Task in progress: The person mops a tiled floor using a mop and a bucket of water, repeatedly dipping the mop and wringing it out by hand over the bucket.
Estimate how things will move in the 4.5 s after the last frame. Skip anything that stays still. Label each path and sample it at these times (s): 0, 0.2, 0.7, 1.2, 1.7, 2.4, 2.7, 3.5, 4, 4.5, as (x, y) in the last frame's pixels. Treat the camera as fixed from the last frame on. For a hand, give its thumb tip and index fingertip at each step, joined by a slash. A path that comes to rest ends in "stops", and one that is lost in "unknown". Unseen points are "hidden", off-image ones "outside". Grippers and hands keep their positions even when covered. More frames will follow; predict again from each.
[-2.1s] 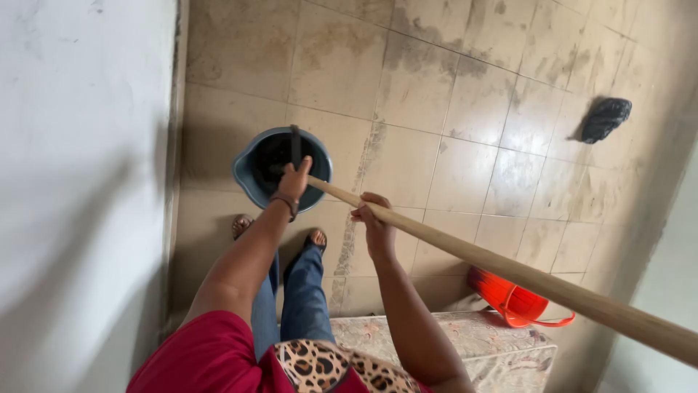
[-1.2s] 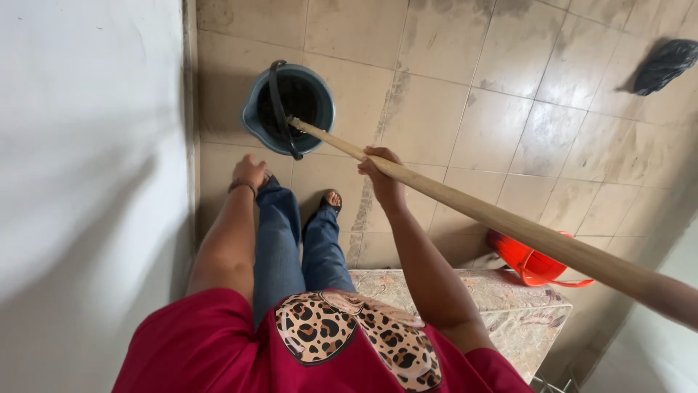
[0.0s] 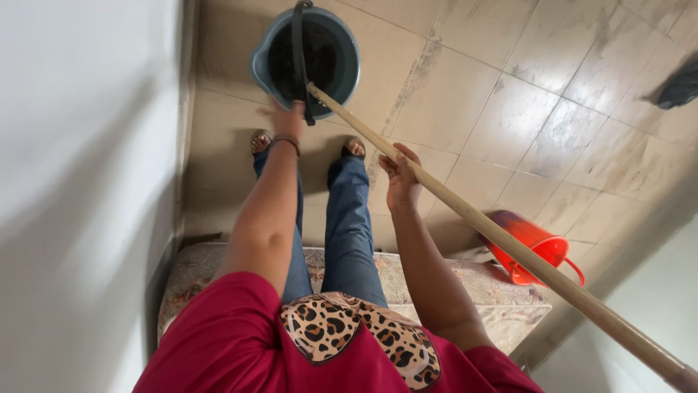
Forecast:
string mop with wooden handle: (414, 170) (413, 181) (339, 162) (329, 173) (327, 183) (334, 181) (331, 194) (342, 209) (319, 207) (343, 214)
blue-gray bucket with black handle: (308, 63) (308, 63) (308, 63) (273, 110) (293, 108) stops
left hand: (311, 107)/(293, 93) (324, 135)/(322, 141) (360, 177)/(357, 163) (256, 158)/(246, 153) (270, 163)/(266, 159) (312, 154)/(326, 156) (298, 153)/(333, 173) (301, 127)/(319, 129) (294, 149)/(314, 149) (304, 150)/(322, 154)
right hand: (400, 153)/(398, 145) (397, 160)/(391, 151) (333, 154)/(338, 133) (316, 164)/(314, 147) (313, 171)/(316, 155) (300, 131)/(302, 145) (296, 144)/(295, 148) (335, 148)/(320, 145) (312, 96)/(294, 89) (304, 111)/(313, 103)

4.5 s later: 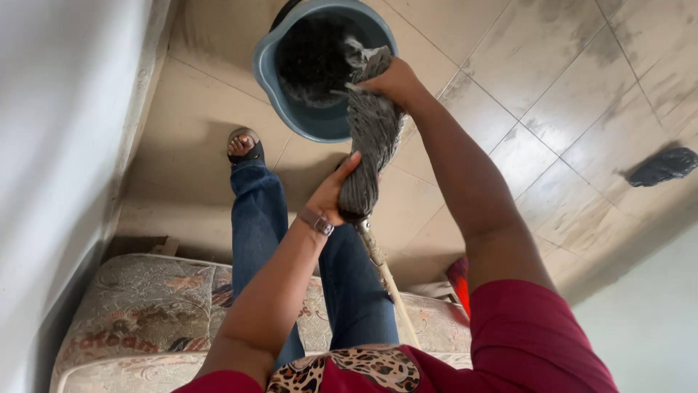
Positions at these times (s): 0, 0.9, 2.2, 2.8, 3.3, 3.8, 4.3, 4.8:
string mop with wooden handle: (376, 257) (400, 251) (489, 125) (545, 34) (612, 92) (599, 123) (575, 82) (498, 79)
left hand: (353, 154)/(373, 165) (406, 153)/(403, 143) (413, 119)/(400, 100) (530, 81)/(556, 7) (564, 44)/(562, 26) (538, 39)/(544, 28) (563, 6)/outside (479, 7)/(479, 8)
right hand: (358, 84)/(367, 73) (406, 62)/(417, 44) (469, 90)/(475, 77) (587, 100)/(627, 70) outside outside (590, 332)/(609, 335) outside

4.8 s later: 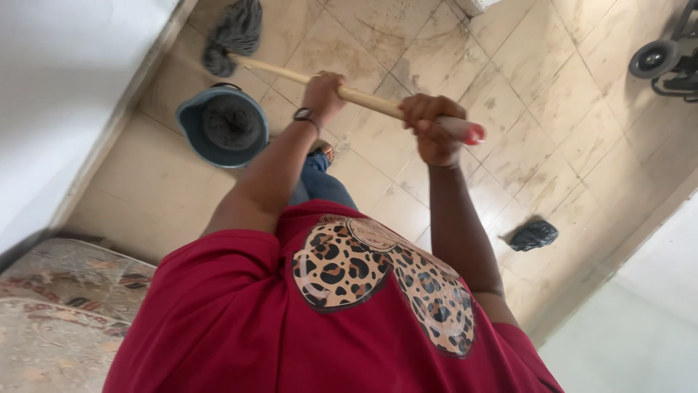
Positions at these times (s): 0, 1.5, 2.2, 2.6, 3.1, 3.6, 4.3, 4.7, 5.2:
string mop with wooden handle: (338, 91) (296, 7) outside outside (328, 16) outside outside (415, 49) (386, 35)
left hand: (343, 89)/(344, 90) (320, 27)/(309, 24) outside outside (334, 39)/(328, 35) outside outside (423, 71)/(417, 60) (388, 54)/(378, 43)
right hand: (422, 124)/(426, 127) (398, 31)/(402, 37) (357, 39)/(363, 47) (342, 40)/(349, 48) (425, 18)/(425, 26) (324, 12)/(339, 20) (337, 37)/(345, 39) (397, 98)/(405, 103) (423, 115)/(433, 123)

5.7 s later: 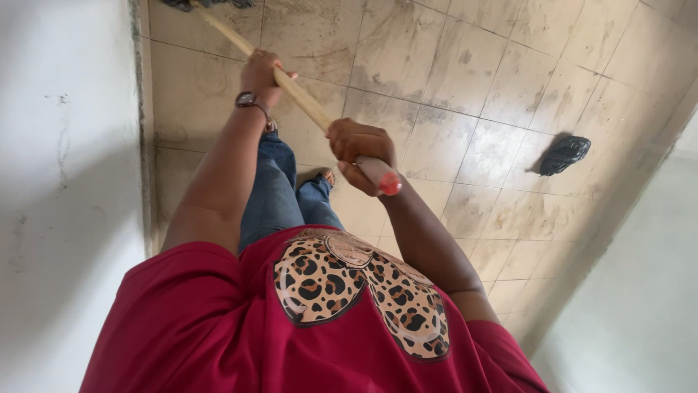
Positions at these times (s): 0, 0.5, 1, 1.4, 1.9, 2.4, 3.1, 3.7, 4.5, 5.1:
string mop with wooden handle: (284, 81) (383, 83) (359, 108) (265, 86) (250, 52) (387, 83) (349, 109) (349, 110) (325, 126) (310, 139)
left hand: (295, 75)/(279, 71) (393, 85)/(378, 80) (364, 108)/(354, 105) (284, 73)/(269, 79) (263, 43)/(252, 46) (394, 90)/(389, 82) (351, 111)/(337, 107) (351, 109)/(339, 108) (332, 129)/(317, 124) (315, 134)/(312, 136)
right hand: (342, 163)/(356, 165) (414, 154)/(424, 159) (437, 171)/(447, 171) (319, 181)/(332, 181) (297, 140)/(307, 144) (371, 157)/(383, 156) (417, 166)/(421, 170) (401, 179)/(409, 182) (386, 187)/(395, 189) (331, 157)/(328, 144)

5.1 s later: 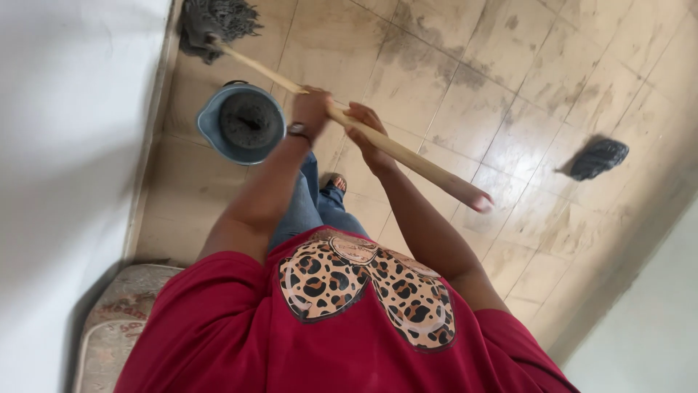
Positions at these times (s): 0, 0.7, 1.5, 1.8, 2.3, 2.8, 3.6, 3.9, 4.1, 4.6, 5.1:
string mop with wooden handle: (327, 107) (393, 110) (354, 162) (323, 180) (302, 195) (295, 170) (298, 185) (299, 190) (310, 194) (362, 158) (340, 128)
left hand: (331, 102)/(328, 104) (365, 98)/(365, 89) (332, 156)/(323, 150) (321, 178)/(307, 157) (248, 207)/(230, 194) (247, 187)/(235, 172) (321, 174)/(311, 166) (302, 171)/(289, 157) (308, 170)/(299, 162) (357, 153)/(354, 134) (346, 118)/(344, 98)
right hand: (348, 128)/(347, 114) (540, 157)/(515, 150) (418, 168)/(411, 168) (332, 196)/(327, 189) (296, 197)/(299, 192) (291, 173)/(292, 164) (303, 196)/(319, 207) (344, 235)/(362, 242) (403, 251)/(413, 255) outside (365, 187)/(372, 181)

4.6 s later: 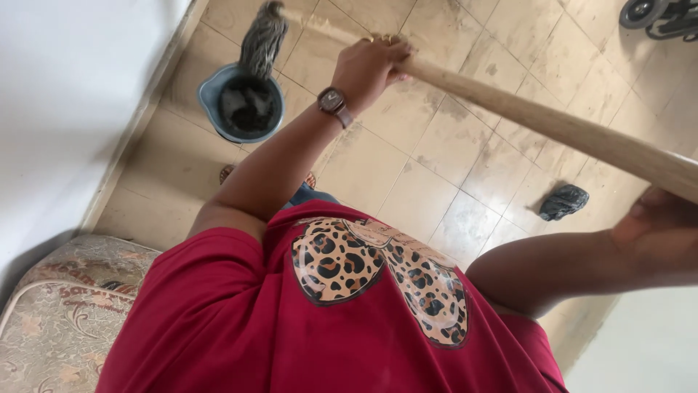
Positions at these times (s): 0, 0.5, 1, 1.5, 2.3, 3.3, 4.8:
string mop with wooden handle: (420, 69) (387, 68) (384, 77) (365, 64) (436, 100) (398, 90) (422, 57)
left hand: (410, 74)/(410, 58) (382, 79)/(384, 60) (396, 92)/(384, 87) (364, 82)/(360, 58) (431, 118)/(417, 106) (393, 105)/(381, 101) (416, 82)/(401, 68)
right hand: outside/(695, 186) (418, 94)/(426, 88) (393, 106)/(395, 99) (389, 110)/(387, 104) (478, 145)/(479, 145) (432, 134)/(436, 132) (473, 108)/(483, 113)

